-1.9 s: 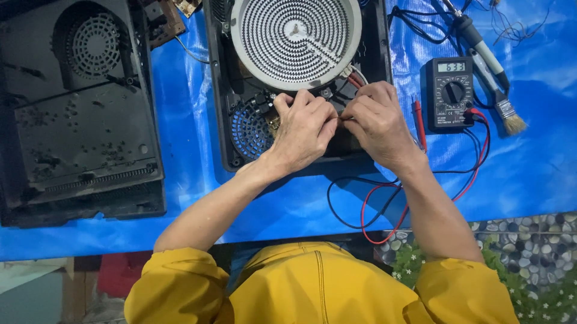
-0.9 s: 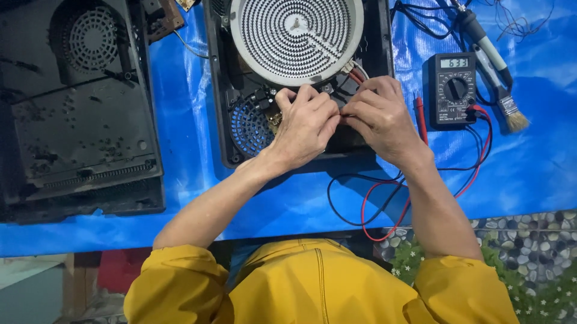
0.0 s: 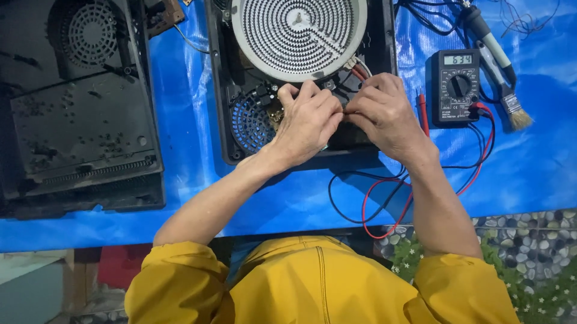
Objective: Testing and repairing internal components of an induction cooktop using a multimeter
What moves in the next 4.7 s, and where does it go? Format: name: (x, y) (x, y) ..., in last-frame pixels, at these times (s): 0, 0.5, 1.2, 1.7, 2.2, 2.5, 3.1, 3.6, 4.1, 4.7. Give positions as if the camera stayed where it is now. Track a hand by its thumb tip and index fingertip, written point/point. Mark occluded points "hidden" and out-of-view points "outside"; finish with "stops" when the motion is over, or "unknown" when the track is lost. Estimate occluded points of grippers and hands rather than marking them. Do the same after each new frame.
small green circuit board with wires: (339, 129) (338, 127) (337, 119) (338, 117) (338, 117) (337, 117) (320, 129) (316, 132) stops
left hand: (343, 112)/(336, 114) (342, 112)/(338, 111) (328, 112)/(322, 112) (339, 132)/(333, 106) (330, 129)/(325, 110) (330, 125)/(325, 109) (309, 112)/(304, 108) (305, 111)/(302, 106) (309, 117)/(306, 115) (304, 120)/(303, 118)
right hand: (340, 114)/(349, 112) (345, 111)/(352, 110) (348, 117)/(355, 116) (348, 116)/(353, 114) (348, 117)/(353, 116) (346, 117)/(354, 116) (325, 113)/(332, 114) (321, 111)/(327, 108) (319, 113)/(319, 109) (315, 114)/(315, 113)

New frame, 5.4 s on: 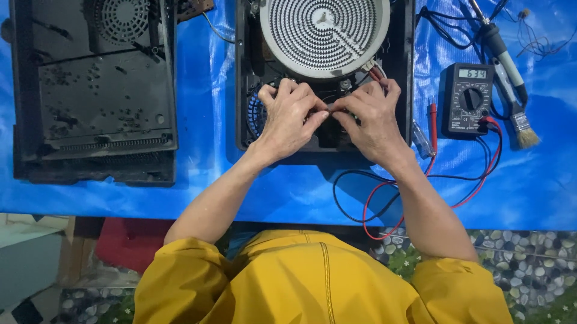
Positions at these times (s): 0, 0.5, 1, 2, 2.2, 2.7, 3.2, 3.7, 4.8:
left hand: (325, 114)/(320, 114) (321, 114)/(317, 115) (323, 114)/(322, 109) (326, 112)/(323, 110) (319, 100)/(318, 98) (315, 97)/(310, 98) (318, 102)/(317, 92) (318, 102)/(317, 92) (317, 100)/(313, 101)
right hand: (332, 112)/(336, 110) (346, 100)/(347, 100) (337, 113)/(342, 112) (335, 116)/(344, 115) (341, 109)/(349, 109) (338, 106)/(340, 101) (336, 107)/(339, 106) (338, 105)/(336, 91) (341, 103)/(344, 101)

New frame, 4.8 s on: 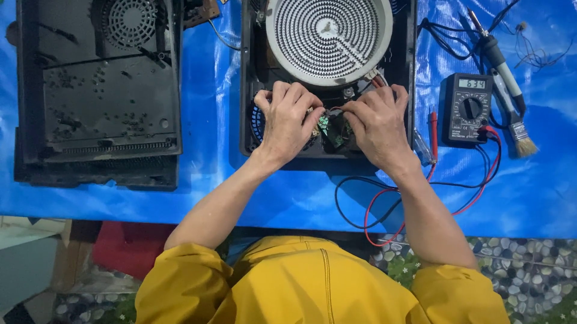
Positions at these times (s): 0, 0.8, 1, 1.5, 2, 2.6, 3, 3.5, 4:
left hand: (321, 108)/(317, 108) (318, 105)/(320, 104) (323, 111)/(325, 109) (325, 121)/(323, 119) (322, 122)/(320, 121) (322, 121)/(321, 115) (325, 125)/(322, 113) stops
right hand: (344, 111)/(346, 109) (331, 125)/(336, 123) (334, 122)/(339, 120) (334, 123)/(340, 123) (349, 113)/(353, 115) (343, 120)/(343, 116) (354, 114)/(346, 114) (361, 114)/(345, 116) (337, 135)/(345, 130)

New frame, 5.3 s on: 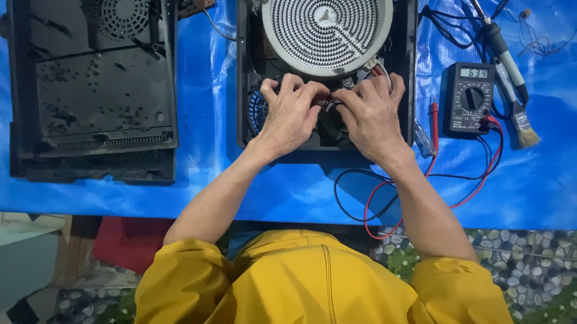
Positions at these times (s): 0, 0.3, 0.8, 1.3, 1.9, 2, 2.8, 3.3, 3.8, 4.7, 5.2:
left hand: (317, 109)/(325, 94) (324, 113)/(326, 95) (324, 113)/(327, 99) (324, 111)/(325, 103) (321, 112)/(324, 103) (321, 112)/(324, 105) (323, 111)/(328, 102) (323, 109)/(328, 104) (322, 111)/(324, 110) (321, 111)/(324, 108) (320, 109)/(320, 107)
right hand: (339, 103)/(336, 94) (340, 106)/(335, 96) (340, 102)/(340, 96) (340, 101)/(342, 98) (339, 100)/(340, 99) (339, 100)/(339, 100) (344, 101)/(344, 100) (334, 113)/(340, 113) (333, 116)/(339, 116) (334, 115)/(340, 115) (349, 113)/(344, 116)

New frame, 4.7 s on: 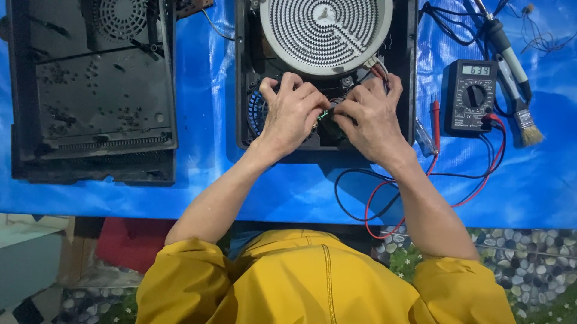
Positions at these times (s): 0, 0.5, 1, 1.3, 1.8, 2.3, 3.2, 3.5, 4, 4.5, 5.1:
small green circuit board with wires: (329, 125) (333, 125) (332, 123) (333, 124) (341, 121) (335, 125) (330, 126) stops
left hand: (320, 110)/(323, 107) (319, 108)/(319, 106) (320, 107)/(318, 106) (320, 106)/(318, 106) (319, 108)/(322, 107) (321, 111)/(325, 112) (324, 105)/(324, 103) (314, 94)/(315, 91) (319, 102)/(320, 101) (321, 109)/(321, 106) (322, 110)/(320, 109)
right hand: (333, 114)/(339, 114) (348, 113)/(343, 116) (345, 114)/(340, 113) (343, 117)/(339, 113) (364, 104)/(359, 105) (354, 114)/(345, 117) (343, 118)/(337, 116) (336, 113)/(333, 110) (335, 111)/(339, 109) (338, 112)/(342, 110) (332, 109)/(339, 108)

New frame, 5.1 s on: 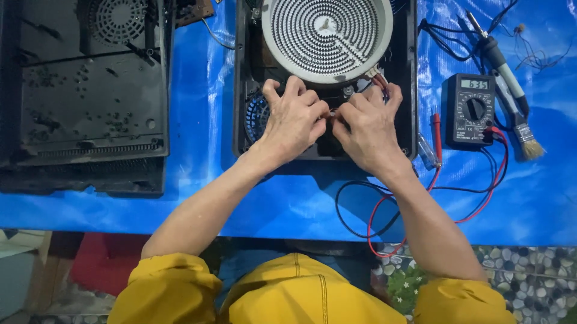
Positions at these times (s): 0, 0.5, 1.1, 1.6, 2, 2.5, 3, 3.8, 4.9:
right hand: (333, 119)/(341, 117) (333, 116)/(339, 118) (331, 120)/(336, 123) (334, 118)/(341, 119) (335, 117)/(341, 119) (340, 123)/(342, 120) (342, 121)/(345, 118) (342, 120)/(341, 119) (343, 125)/(340, 124)

